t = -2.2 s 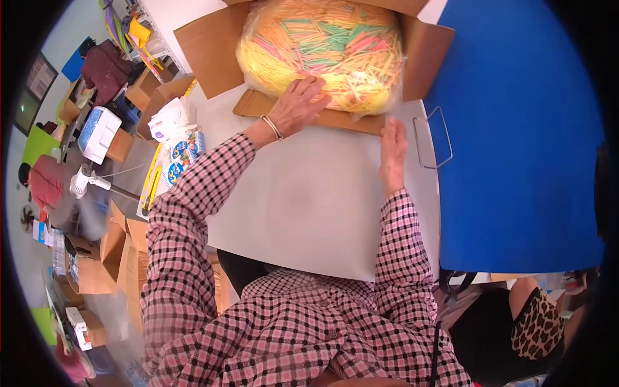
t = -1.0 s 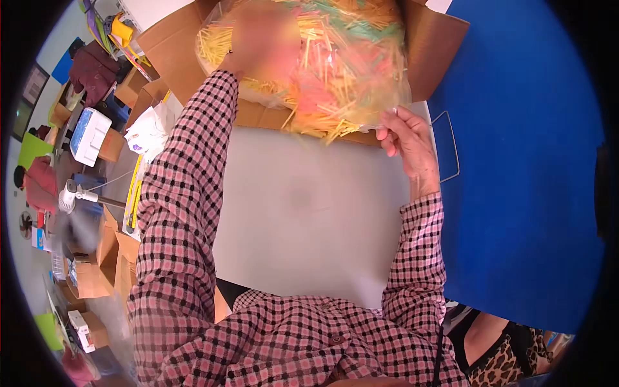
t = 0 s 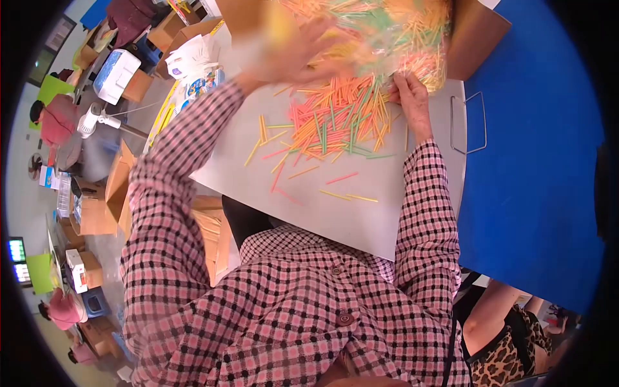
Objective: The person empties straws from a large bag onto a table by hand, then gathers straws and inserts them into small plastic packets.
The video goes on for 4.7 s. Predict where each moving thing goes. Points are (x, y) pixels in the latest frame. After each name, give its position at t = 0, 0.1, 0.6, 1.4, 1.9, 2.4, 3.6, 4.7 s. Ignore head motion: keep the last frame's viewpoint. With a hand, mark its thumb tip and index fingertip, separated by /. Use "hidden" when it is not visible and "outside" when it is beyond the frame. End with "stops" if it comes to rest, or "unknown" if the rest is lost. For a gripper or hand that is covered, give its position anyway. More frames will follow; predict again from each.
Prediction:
large clear bag of colorful straws: (368, 29) (364, 39) (354, 29) (354, 29) (357, 13) (361, 2) (355, 19) (360, 44)
pile of loose colorful straws: (337, 118) (337, 118) (346, 113) (344, 104) (337, 102) (342, 89) (335, 98) (327, 124)
left hand: (333, 74)/(349, 36) (299, 150)/(310, 100) (333, 163)/(332, 120) (352, 109)/(353, 78) (335, 61)/(329, 40) (316, 42)/(314, 22) (279, 79)/(289, 63) (236, 161)/(209, 134)
right hand: (396, 75)/(391, 83) (405, 87)/(403, 91) (336, 184)/(373, 141) (344, 129)/(372, 93) (364, 94)/(388, 67) (390, 69)/(399, 54) (402, 87)/(403, 75) (295, 194)/(299, 157)

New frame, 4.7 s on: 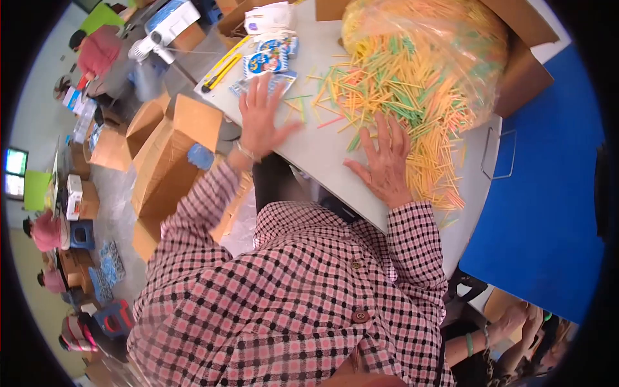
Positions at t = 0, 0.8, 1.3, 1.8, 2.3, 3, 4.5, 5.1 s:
pile of loose colorful straws: (401, 106) (406, 106) (410, 125) (400, 105) (403, 97) (410, 91) (403, 104) (405, 104)
left hand: (298, 118)/(283, 84) (379, 161)/(389, 107) (398, 220)/(428, 176) (385, 179)/(406, 145) (374, 134)/(376, 86) (390, 130)/(393, 77) (413, 95)/(412, 57) (412, 105)/(413, 60)
right hand: (346, 163)/(363, 130) (398, 172)/(447, 147) (475, 235)/(489, 224) (391, 162)/(428, 147) unknown

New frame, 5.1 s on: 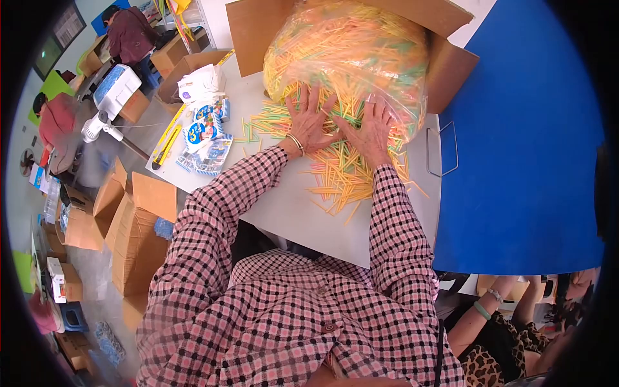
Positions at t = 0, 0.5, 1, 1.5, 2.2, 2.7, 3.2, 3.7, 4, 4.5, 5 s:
small blue-edged plastic packet: hidden hidden hidden hidden (212, 151) (304, 194) (302, 180) (298, 182) (304, 180) (297, 195) (294, 194)
right hand: (338, 119)/(370, 93) (365, 108)/(379, 98) (368, 110)/(374, 97) (354, 128)/(358, 121) (304, 192)/(305, 186) (316, 174)/(308, 173) (316, 174)/(316, 165) (306, 180)/(303, 183) (313, 175)/(308, 175) (296, 187)/(295, 187) (297, 186)/(298, 194)

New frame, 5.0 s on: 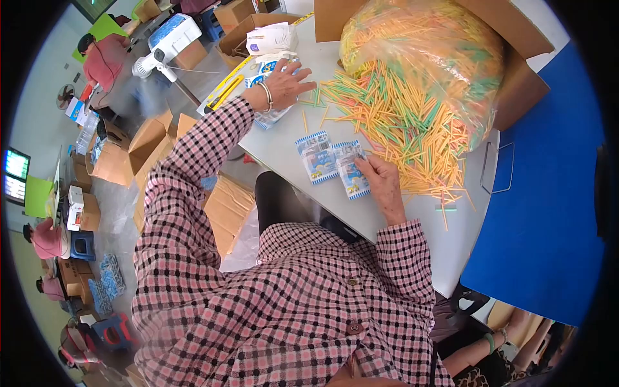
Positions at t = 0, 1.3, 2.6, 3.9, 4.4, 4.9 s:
small blue-edged plastic packet: (353, 169) (365, 160) (377, 157) (391, 138) (393, 144) (394, 141)
left hand: (296, 95)/(312, 82) (330, 90)/(329, 87) (395, 120)/(402, 122) (393, 127)/(402, 114) (399, 139)/(409, 121) (393, 136)/(406, 113)
right hand: (358, 162)/(358, 170) (371, 153)/(365, 153) (382, 151)/(373, 149) (401, 142)/(392, 134) (386, 150)/(381, 145) (385, 150)/(380, 144)

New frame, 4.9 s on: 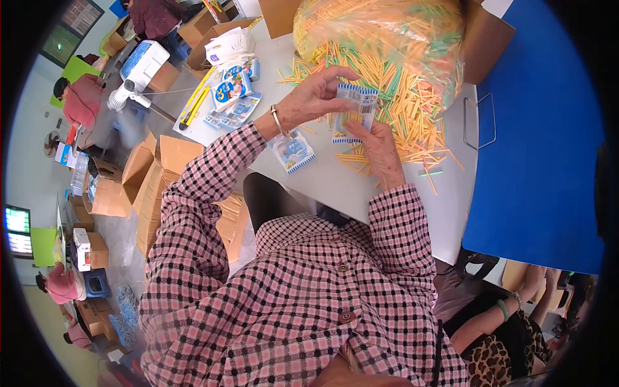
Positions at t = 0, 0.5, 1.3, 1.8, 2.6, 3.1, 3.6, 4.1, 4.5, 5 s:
pile of loose colorful straws: (385, 94) (385, 94) (360, 100) (368, 99) (368, 99) (376, 108) (381, 106) (365, 90) (363, 84) (371, 94)
small blue-edged plastic packet: (355, 113) (358, 110) (417, 104) (397, 110) (375, 124) (485, 124) (495, 132) (455, 149) (450, 150) (450, 150)
left hand: (350, 108)/(359, 82) (354, 115)/(363, 88) (351, 157)/(351, 148) (342, 118)/(345, 110) (376, 101)/(381, 90) (386, 205)/(407, 199) (437, 201)/(450, 190) (428, 143)/(431, 135) (396, 119)/(399, 109) (278, 124)/(284, 107)
right hand: (349, 125)/(344, 120) (348, 125)/(345, 117) (412, 116)/(406, 110) (396, 122)/(389, 114) (376, 134)/(369, 131) (482, 131)/(478, 122) (490, 138)/(486, 130) (455, 153)/(457, 150) (396, 139)/(416, 120) (390, 132)/(414, 107)

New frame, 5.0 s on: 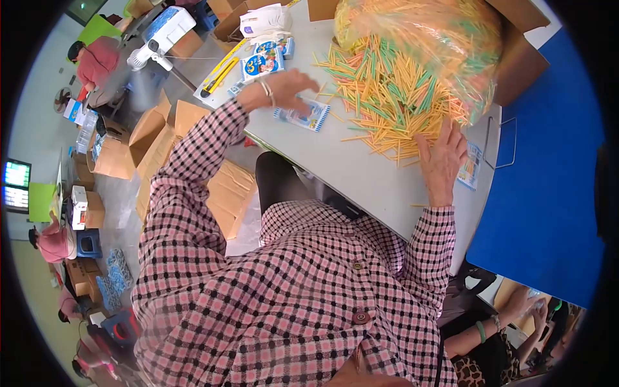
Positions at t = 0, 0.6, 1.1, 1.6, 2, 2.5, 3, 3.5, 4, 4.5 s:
small blue-edged plastic packet: (303, 112) (357, 112) (387, 120) (389, 119) (409, 135) (478, 145) (479, 146) (488, 140) (488, 124) (485, 119)
small blue-edged plastic packet: hidden hidden hidden (346, 105) (365, 114) stops
small bunch of green and yellow straws: hidden hidden hidden hidden hidden hidden hidden (452, 66) (456, 113) (456, 110)
left hand: (309, 106)/(317, 90) (349, 96)/(354, 85) (373, 111)/(378, 103) (346, 80)/(348, 65) (411, 115)/(412, 108) (418, 97)/(440, 104) (424, 108)/(438, 109) (461, 71)/(462, 73) (463, 99)/(468, 105) (467, 111)/(468, 107)
right hand: (420, 136)/(447, 116) (364, 119)/(379, 104) (397, 118)/(393, 121) (395, 119)/(394, 122) (409, 130)/(407, 136) (472, 146)/(463, 149) (476, 146)/(466, 151) (482, 142)/(475, 135) (474, 127)/(467, 109) (470, 122)/(464, 107)

